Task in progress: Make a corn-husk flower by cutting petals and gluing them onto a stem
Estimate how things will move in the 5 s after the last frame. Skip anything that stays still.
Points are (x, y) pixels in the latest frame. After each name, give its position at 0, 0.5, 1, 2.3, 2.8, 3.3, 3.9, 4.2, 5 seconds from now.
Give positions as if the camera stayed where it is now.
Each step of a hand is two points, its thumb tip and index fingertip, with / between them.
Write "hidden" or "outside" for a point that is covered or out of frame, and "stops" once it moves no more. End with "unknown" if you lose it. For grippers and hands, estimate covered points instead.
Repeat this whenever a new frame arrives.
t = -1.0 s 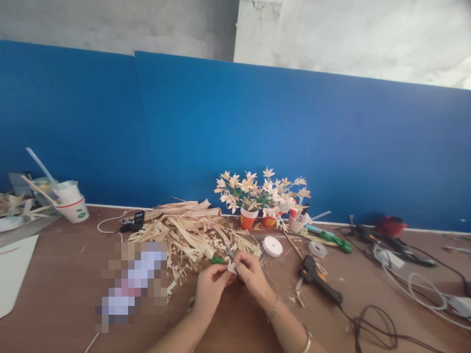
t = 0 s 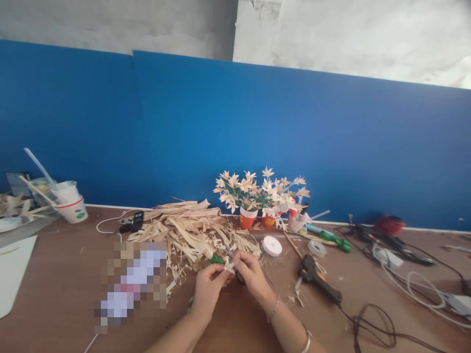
small corn-husk flower: (230, 267) (231, 271) (236, 273) (236, 270) (233, 267) (233, 268) (232, 265) (230, 262) (228, 257)
left hand: (234, 269)/(232, 273) (235, 271)/(233, 272) (239, 276)/(238, 278) (240, 277)/(237, 277) (233, 271)/(233, 273) (233, 271)/(232, 274) (236, 273)/(233, 271) (233, 269)/(231, 272) (231, 266)/(230, 270)
right hand: (233, 260)/(238, 270) (235, 256)/(237, 267) (232, 262)/(235, 267) (236, 266)/(236, 268) (235, 266)/(235, 267) (235, 267)/(235, 268) (236, 264)/(236, 266) (236, 261)/(238, 266) (328, 292)/(320, 277)

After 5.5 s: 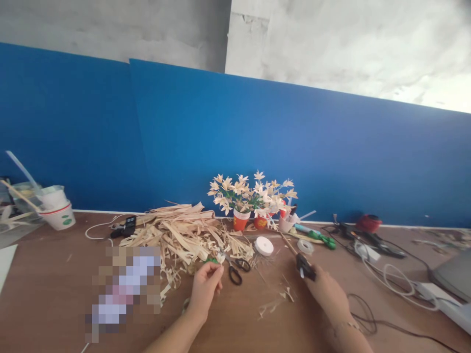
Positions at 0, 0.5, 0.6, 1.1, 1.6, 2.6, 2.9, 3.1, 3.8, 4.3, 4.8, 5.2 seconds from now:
black hot glue gun: (305, 267) (252, 278) (244, 278) (241, 279) (241, 279) (242, 278) (242, 279) (241, 280) (242, 279) (245, 282) (258, 261) (299, 264)
right hand: (310, 276)/(308, 272) (256, 284)/(254, 281) (248, 286)/(245, 281) (245, 287)/(245, 284) (244, 286)/(243, 284) (245, 286)/(244, 285) (246, 287)/(244, 285) (245, 288)/(243, 285) (247, 287)/(244, 283) (247, 288)/(244, 284) (266, 275)/(262, 262) (302, 274)/(305, 269)

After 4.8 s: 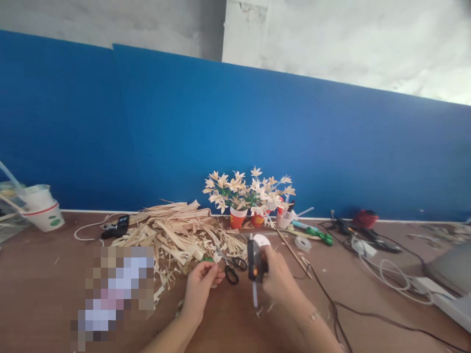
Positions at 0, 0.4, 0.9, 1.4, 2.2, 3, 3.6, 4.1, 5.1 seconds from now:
small corn-husk flower: (217, 258) (215, 257) (207, 254) (208, 255) (216, 258) (217, 258) (218, 258) (220, 265) (218, 267)
black hot glue gun: (255, 261) (296, 261) (299, 267) stops
small corn-husk petal: hidden hidden (213, 285) (216, 264) (217, 259) (217, 259) hidden hidden hidden
left hand: (219, 264)/(218, 268) (217, 263)/(216, 265) (209, 259)/(209, 261) (209, 259)/(210, 261) (218, 264)/(217, 266) (219, 264)/(218, 267) (217, 263)/(217, 266) (224, 269)/(220, 268) (220, 272)/(221, 272)
right hand: (263, 274)/(259, 261) (299, 272)/(302, 266) (228, 280)/(223, 282) (224, 267)/(218, 269) (222, 263)/(219, 266) (224, 263)/(219, 267) (227, 259)/(225, 255) (222, 260)/(227, 269) (221, 261)/(226, 269)

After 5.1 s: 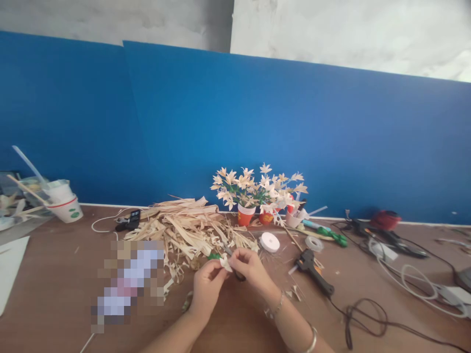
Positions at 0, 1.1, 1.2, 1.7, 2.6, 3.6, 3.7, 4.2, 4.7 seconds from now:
right hand: (228, 258)/(234, 266) (225, 271)/(222, 273) (226, 271)/(224, 272) (228, 267)/(229, 276) (227, 261)/(230, 270) (234, 251)/(235, 260) (238, 247)/(238, 255) (230, 271)/(228, 267) (233, 266)/(229, 268)

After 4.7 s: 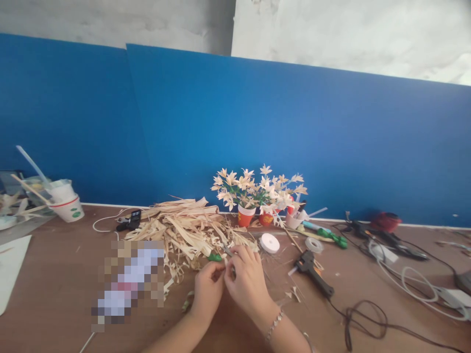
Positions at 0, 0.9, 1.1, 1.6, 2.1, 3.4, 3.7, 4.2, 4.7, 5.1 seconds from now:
black-handled scissors: (233, 259) (233, 259) (233, 259) (233, 259) (238, 261) (253, 274) (247, 277) (244, 277) (238, 297) (238, 296)
left hand: (226, 270)/(229, 271) (223, 262)/(221, 267) (224, 262)/(223, 266) (225, 261)/(223, 267) (222, 258)/(223, 262) unknown
right hand: (233, 266)/(229, 268) (255, 251)/(260, 257) (249, 259)/(241, 248) (253, 242)/(254, 251) (244, 268)/(243, 263) (261, 279)/(252, 276) (255, 284)/(245, 279) (253, 284)/(246, 284) (243, 311)/(237, 276) (244, 265)/(240, 271)

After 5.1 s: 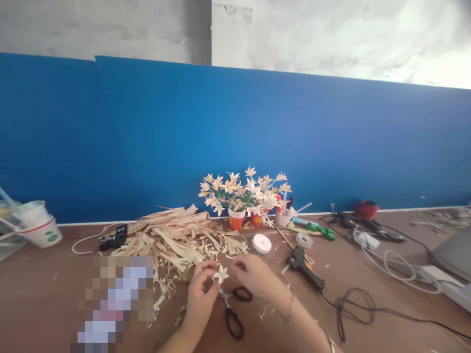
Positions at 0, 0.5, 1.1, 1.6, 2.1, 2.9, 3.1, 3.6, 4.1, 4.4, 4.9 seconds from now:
small corn-husk flower: (221, 274) (221, 276) (221, 281) (220, 279) (223, 283) (253, 248) (251, 251) hidden hidden hidden hidden
black-handled scissors: (232, 303) (232, 303) (232, 303) (232, 303) (232, 303) (232, 303) (232, 303) (232, 303) (234, 309) (230, 306) (229, 289)
left hand: (220, 277)/(221, 280) (220, 278)/(221, 280) (218, 283)/(224, 283) (222, 280)/(225, 284) (229, 284)/(230, 287) (218, 278)/(221, 280) (218, 279)/(220, 281) (226, 285)/(228, 290) (234, 289)/(237, 293) (220, 267)/(222, 271) (171, 250)/(183, 247)
right hand: (237, 270)/(234, 277) (229, 277)/(233, 284) (231, 280)/(233, 286) (228, 274)/(228, 280) (228, 275)/(227, 279) (260, 247)/(258, 251) (259, 249)/(257, 253) (255, 252)/(254, 253) (236, 299)/(238, 303) (240, 318)/(231, 297) (243, 294)/(236, 292)

